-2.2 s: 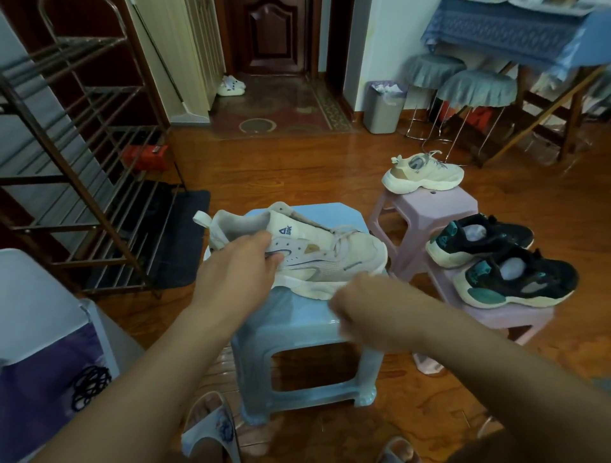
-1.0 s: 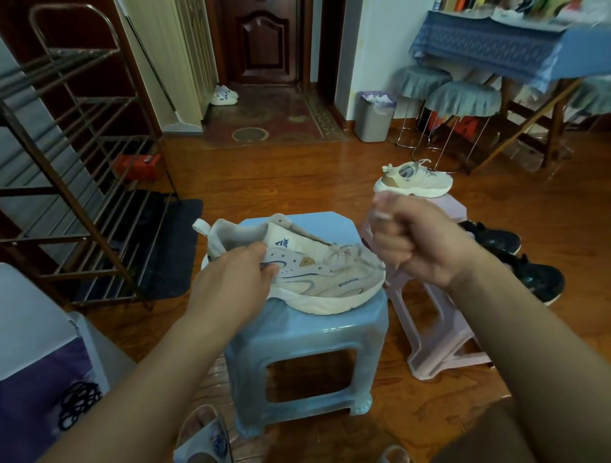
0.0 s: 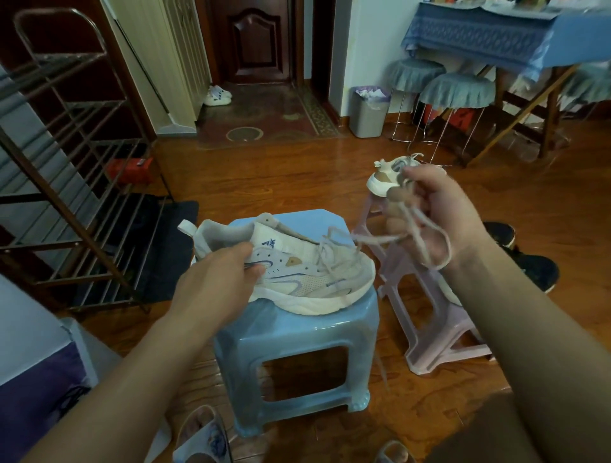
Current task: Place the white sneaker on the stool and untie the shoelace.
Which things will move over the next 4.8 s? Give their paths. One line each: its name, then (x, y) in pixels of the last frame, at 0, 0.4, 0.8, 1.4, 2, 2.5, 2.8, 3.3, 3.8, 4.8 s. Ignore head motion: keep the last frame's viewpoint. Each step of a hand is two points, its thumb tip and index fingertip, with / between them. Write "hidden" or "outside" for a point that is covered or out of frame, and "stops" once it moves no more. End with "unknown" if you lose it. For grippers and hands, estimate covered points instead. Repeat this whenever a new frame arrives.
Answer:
white sneaker: (286, 267) (286, 267) (286, 267) (286, 267) (285, 267) (286, 267) (283, 260) (282, 260) (227, 268) (227, 268)
white shoelace: (396, 234) (335, 262) (337, 256) (343, 244) (352, 244) (350, 248) (402, 229) (409, 270) (302, 295) hidden
left hand: (260, 259)/(252, 268) (260, 259)/(251, 267) (261, 259)/(251, 267) (261, 259)/(252, 268) (262, 259)/(250, 270) (260, 257)/(250, 270) (262, 254)/(254, 265) (259, 252)/(254, 259) (268, 205)/(318, 226) (48, 373)/(58, 345)
right hand: (398, 171)/(410, 184) (357, 281)/(375, 271) (337, 218)/(328, 247) (331, 258)/(347, 246) (335, 263)/(353, 254) (345, 243)/(353, 260) (395, 214)/(403, 217) (398, 258)/(420, 279) (281, 273)/(291, 294) (130, 315)/(117, 330)

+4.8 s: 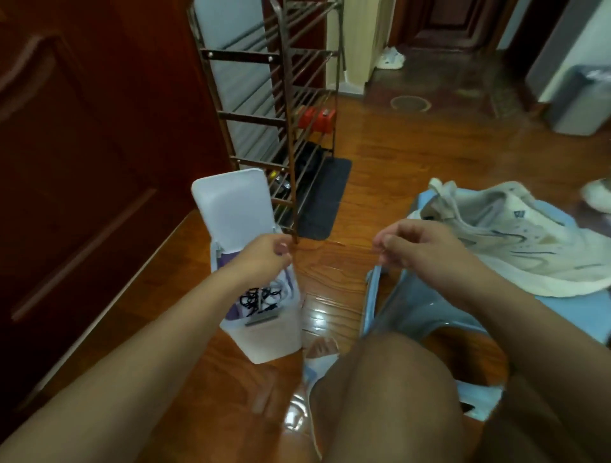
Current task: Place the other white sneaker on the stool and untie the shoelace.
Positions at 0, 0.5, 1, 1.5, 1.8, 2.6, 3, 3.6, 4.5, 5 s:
white sneaker: (520, 239) (557, 234) outside outside stops
white sneaker: (599, 195) (599, 195) (599, 195) (599, 195) outside (514, 241) (489, 285) (494, 287) (501, 287) (506, 287)
white shoelace: outside outside outside outside outside outside outside (461, 252) (481, 238) (494, 243)
left hand: (291, 257)/(296, 240) (481, 237)/(468, 220) outside outside outside (501, 179)/(519, 174) (536, 231)/(560, 193) (532, 206)/(540, 216) (532, 224)/(533, 218) (535, 213)/(527, 222)
right hand: (386, 237)/(375, 245) outside/(595, 279) outside outside outside outside (580, 272)/(555, 234) (568, 226)/(566, 221) (595, 188)/(587, 192) (600, 190)/(596, 209)

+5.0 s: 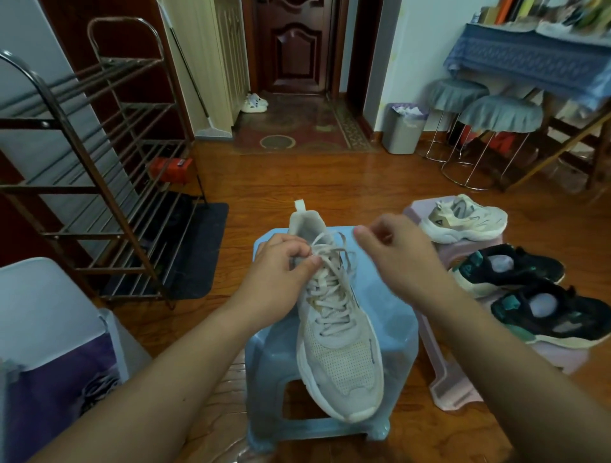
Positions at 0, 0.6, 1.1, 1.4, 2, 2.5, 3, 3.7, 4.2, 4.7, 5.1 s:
white sneaker: (334, 320) (333, 318) (334, 320) (334, 320) (338, 319) (336, 323) (338, 321) (346, 324) stops
white shoelace: (331, 272) (335, 264) (323, 286) (326, 298) (331, 278) (324, 294) (336, 290) (348, 298) (345, 297) (348, 299) (353, 292)
left hand: (319, 255)/(317, 264) (322, 250)/(324, 260) (205, 263)/(198, 283) (303, 253)/(306, 247) (311, 266)/(305, 262) (297, 275)/(308, 257) (294, 282)/(300, 267) (305, 290)/(299, 284) (293, 286)/(301, 279) stops
right hand: (353, 227)/(360, 241) (399, 202)/(392, 204) (411, 250)/(405, 255) (323, 249)/(330, 236) (343, 259)/(339, 242) (305, 254)/(307, 251) (354, 257)/(350, 264) (360, 284)/(366, 292) (348, 263)/(337, 262) (360, 279)/(350, 279) (382, 269)/(390, 278)

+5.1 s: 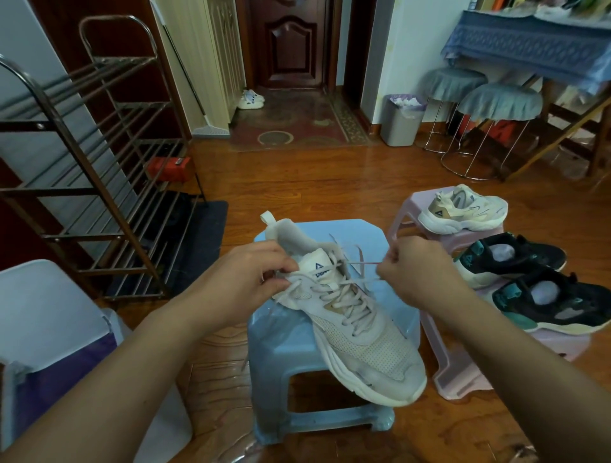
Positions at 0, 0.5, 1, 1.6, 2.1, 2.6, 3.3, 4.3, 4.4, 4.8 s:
white sneaker: (348, 315) (348, 315) (346, 316) (344, 315) (330, 324) (334, 304) (327, 299) (329, 297) (330, 300) (327, 294)
white shoelace: (353, 284) (349, 296) (357, 287) (372, 292) (320, 293) (340, 288) (337, 289) (323, 305) (328, 322) (326, 290)
left hand: (290, 282)/(300, 274) (291, 283)/(302, 273) (292, 284)/(301, 276) (293, 288)/(299, 277) (305, 283)/(299, 284) (309, 276)/(298, 281) (320, 272)/(305, 275) (321, 293)/(308, 298) (320, 295)/(309, 297) (312, 299)/(305, 301)
right hand: (382, 261)/(390, 270) (343, 262)/(337, 263) (408, 249)/(405, 255) (446, 252)/(444, 261) (316, 295)/(327, 287) (340, 292)/(350, 288) (332, 323)/(346, 316) (311, 291)/(340, 312) (316, 289)/(343, 312) (327, 290)/(334, 308)

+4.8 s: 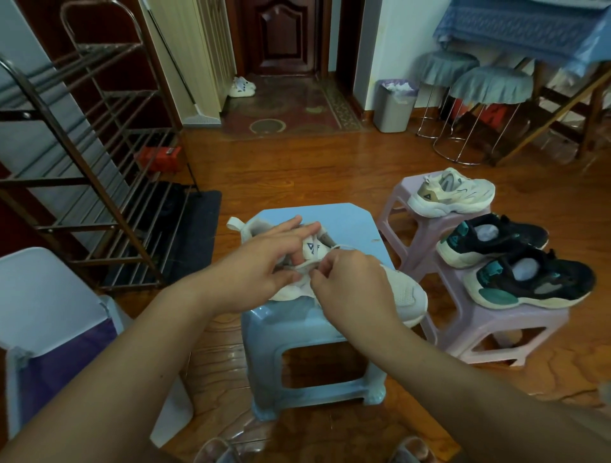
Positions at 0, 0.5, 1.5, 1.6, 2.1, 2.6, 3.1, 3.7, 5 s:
white sneaker: (315, 272) (319, 274) (331, 291) (327, 290) (322, 286) stops
white shoelace: (313, 267) (324, 301) (327, 276) (323, 274) (318, 275) (327, 276) (323, 274) (336, 269) (344, 277)
left hand: (300, 276)/(293, 277) (301, 272)/(292, 274) (293, 272)/(284, 271) (282, 266)/(285, 261) (279, 258)/(286, 252) (279, 253)/(290, 246) (275, 258)/(288, 248) (274, 259)/(285, 253) (281, 258)/(291, 251)
right hand: (314, 267)/(321, 283) (312, 272)/(331, 289) (334, 262)/(329, 255) (331, 261)/(334, 268) (310, 246)/(328, 262) (346, 275)/(361, 269) (355, 265)/(348, 258) (394, 260)/(398, 264) (397, 227)/(399, 226)

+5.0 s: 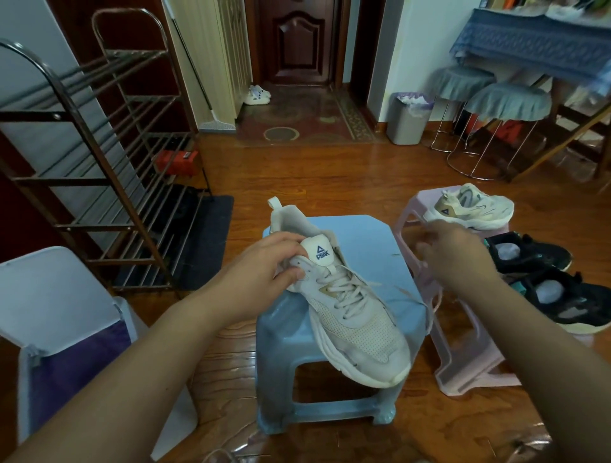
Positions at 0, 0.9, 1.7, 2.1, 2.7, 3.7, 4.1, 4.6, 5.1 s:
white sneaker: (344, 301) (343, 300) (339, 305) (328, 293) (323, 280) (339, 285) (336, 275) (341, 290) (340, 290)
white shoelace: (363, 291) (347, 289) (341, 293) (333, 284) (334, 277) (346, 299) (332, 324) (345, 287) (349, 283)
left hand: (303, 270)/(313, 264) (305, 262)/(309, 267) (307, 264)/(309, 268) (325, 263)/(320, 266) (318, 268)/(307, 281) (319, 271)/(306, 282) (317, 272)/(307, 283) (302, 280)/(302, 287) (300, 276)/(296, 284)
right hand: (420, 243)/(422, 242) (366, 284)/(375, 289) (344, 298)/(353, 287) (337, 282)/(348, 280) (326, 286)/(346, 280) (332, 419)/(354, 423) (320, 294)/(335, 307) (355, 260)/(357, 268) (371, 271)/(384, 276)

